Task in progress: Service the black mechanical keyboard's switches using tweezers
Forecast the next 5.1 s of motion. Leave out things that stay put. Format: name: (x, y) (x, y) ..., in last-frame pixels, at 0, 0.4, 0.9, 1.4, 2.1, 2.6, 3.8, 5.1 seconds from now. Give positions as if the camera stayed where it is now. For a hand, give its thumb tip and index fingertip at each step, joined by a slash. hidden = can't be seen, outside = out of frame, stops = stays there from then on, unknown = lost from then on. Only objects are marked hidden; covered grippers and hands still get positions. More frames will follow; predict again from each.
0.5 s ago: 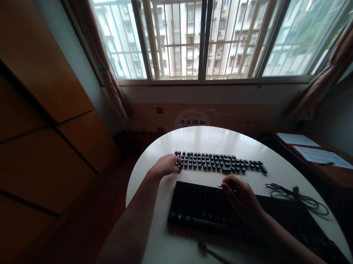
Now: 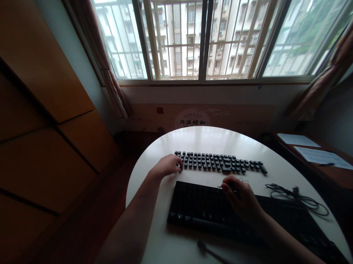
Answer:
wire keycap puller with metal tweezer end: (232, 186) (229, 191) (220, 195) (217, 201) (219, 201) (228, 187) (233, 183) (230, 184)
black keycap: hidden hidden hidden hidden hidden (215, 194) (218, 187) (183, 152)
left hand: (179, 171)/(182, 168) (196, 171)/(195, 172) (213, 188)/(211, 186) (214, 188)/(211, 187) (212, 185)/(211, 185) (212, 185)/(210, 186) (215, 191)/(221, 186) (184, 151)/(185, 151)
right hand: (222, 186)/(223, 190) (218, 192)/(219, 194) (211, 201)/(215, 207) (207, 211)/(213, 215) (208, 211)/(211, 214) (223, 186)/(222, 193) (223, 183)/(223, 188) (222, 183)/(223, 189)

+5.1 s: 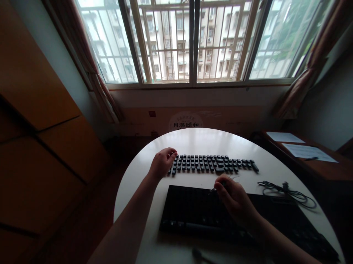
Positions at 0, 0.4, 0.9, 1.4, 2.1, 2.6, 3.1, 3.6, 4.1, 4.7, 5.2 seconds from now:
wire keycap puller with metal tweezer end: (223, 185) (223, 184) (221, 187) (220, 187) (220, 187) (220, 188) (220, 190) stops
black keycap: (175, 155) (176, 161) (176, 162) (177, 161) (176, 161) (178, 166) (178, 173) stops
left hand: (176, 154)/(177, 155) (179, 165)/(180, 162) (178, 166)/(180, 163) (178, 161)/(180, 163) (178, 166)/(180, 165) (177, 169)/(182, 168) (176, 177)/(183, 175) (177, 177)/(182, 175) (176, 176)/(181, 174) (173, 167)/(175, 167) (176, 174)/(178, 172)
right hand: (215, 185)/(216, 191) (214, 186)/(216, 192) (213, 186)/(216, 193) (212, 188)/(215, 194) (212, 189)/(214, 195) (212, 189)/(214, 195) (211, 191)/(213, 197) (211, 191)/(213, 198) stops

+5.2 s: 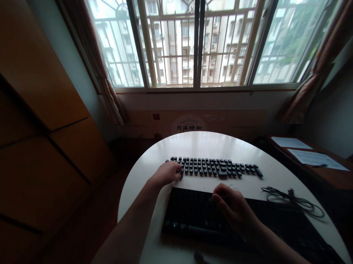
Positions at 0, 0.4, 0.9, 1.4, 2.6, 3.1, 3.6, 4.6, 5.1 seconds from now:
wire keycap puller with metal tweezer end: (222, 195) (222, 195) (218, 201) (214, 202) (213, 208) (220, 196) (225, 196) (228, 187) (225, 191)
black keycap: hidden hidden hidden hidden hidden (206, 201) (210, 190) (186, 162) (182, 160)
left hand: (179, 177)/(181, 174) (180, 176)/(182, 175) (197, 190)/(197, 189) (203, 195)/(197, 193) (202, 195)/(197, 193) (203, 192)/(200, 190) (209, 192)/(211, 192) (190, 166)/(192, 162) (182, 162)/(185, 161)
right hand: (213, 196)/(216, 202) (213, 197)/(216, 202) (209, 205)/(214, 212) (207, 208)/(212, 215) (207, 217)/(212, 221) (212, 197)/(213, 203) (218, 193)/(215, 194) (223, 187)/(220, 187) (220, 190)/(217, 191)

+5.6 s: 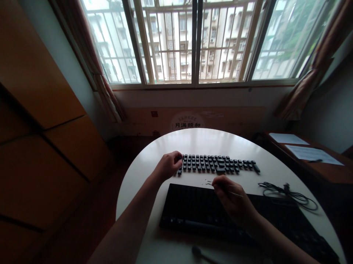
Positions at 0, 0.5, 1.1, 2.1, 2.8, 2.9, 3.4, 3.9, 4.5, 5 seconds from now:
wire keycap puller with metal tweezer end: (222, 188) (221, 188) (220, 189) (220, 190) (219, 192) (219, 192) (219, 193) (219, 193) (219, 194) (222, 196)
black keycap: (179, 159) (179, 159) (180, 158) (182, 165) (184, 173) stops
left hand: (180, 162)/(183, 161) (180, 160)/(184, 156) (182, 159)/(184, 158) (185, 168)/(186, 167) (183, 177)/(191, 174) (183, 177)/(190, 174) (183, 177)/(189, 174) (182, 174)/(187, 172) (183, 168)/(186, 166) (201, 189)/(203, 186)
right hand: (215, 186)/(213, 188) (215, 189)/(212, 190) (214, 189)/(212, 191) (213, 189)/(212, 192) (213, 190)/(212, 194) (212, 190)/(212, 194) (212, 191)/(211, 195) (212, 192)/(211, 196) (212, 194)/(210, 198) (215, 193)/(213, 198)

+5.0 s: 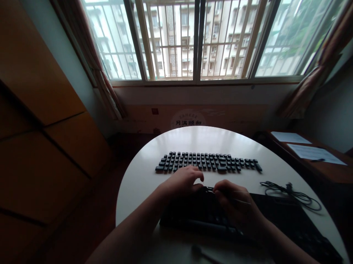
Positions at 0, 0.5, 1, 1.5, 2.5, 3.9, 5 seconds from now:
wire keycap puller with metal tweezer end: (224, 195) (223, 191) (222, 190) (218, 196) (214, 195) (212, 200) (212, 200)
left hand: (202, 188)/(204, 184) (203, 198)/(208, 188) (202, 200)/(206, 191) (195, 198)/(201, 189) (196, 199)/(200, 189) stops
right hand: (216, 192)/(214, 196) (216, 189)/(215, 192) (216, 188)/(215, 192) (210, 197)/(210, 199) (208, 198)/(209, 204) (203, 207)/(208, 212) (203, 205)/(208, 210)

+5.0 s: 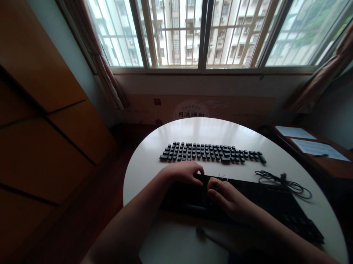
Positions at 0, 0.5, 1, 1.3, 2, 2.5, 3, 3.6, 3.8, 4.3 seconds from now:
wire keycap puller with metal tweezer end: (216, 187) (216, 187) (215, 184) (215, 185) (212, 196) (224, 182) (226, 180) (229, 177) (232, 172) (229, 176)
black keycap: hidden hidden hidden hidden hidden (209, 190) (213, 182) (215, 179) (205, 166) (189, 148)
left hand: (201, 186)/(204, 177) (201, 186)/(204, 176) (201, 186)/(203, 177) (201, 186)/(204, 176) (201, 186)/(204, 176) (200, 185)/(203, 176) (209, 190)/(215, 183) (214, 185)/(217, 185) (208, 170)/(213, 168) (192, 151)/(192, 146)
right hand: (207, 191)/(211, 196) (207, 191)/(211, 197) (208, 187)/(211, 193) (208, 189)/(211, 195) (204, 207)/(209, 208) (218, 179)/(218, 187) (217, 182)/(219, 186) (219, 178)/(221, 180) (222, 174)/(225, 178) (220, 176)/(224, 182)

